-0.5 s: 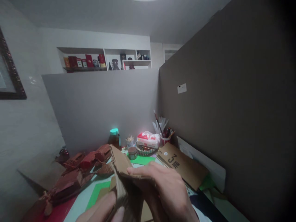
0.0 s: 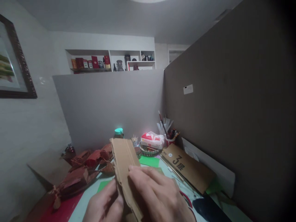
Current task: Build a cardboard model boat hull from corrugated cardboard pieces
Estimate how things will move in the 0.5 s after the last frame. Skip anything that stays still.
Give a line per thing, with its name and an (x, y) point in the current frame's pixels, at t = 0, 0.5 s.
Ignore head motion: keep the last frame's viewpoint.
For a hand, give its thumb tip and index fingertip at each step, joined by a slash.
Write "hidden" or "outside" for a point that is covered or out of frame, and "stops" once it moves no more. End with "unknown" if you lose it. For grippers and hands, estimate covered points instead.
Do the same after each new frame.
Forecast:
right hand: (125, 199)/(123, 171) (137, 194)/(128, 173)

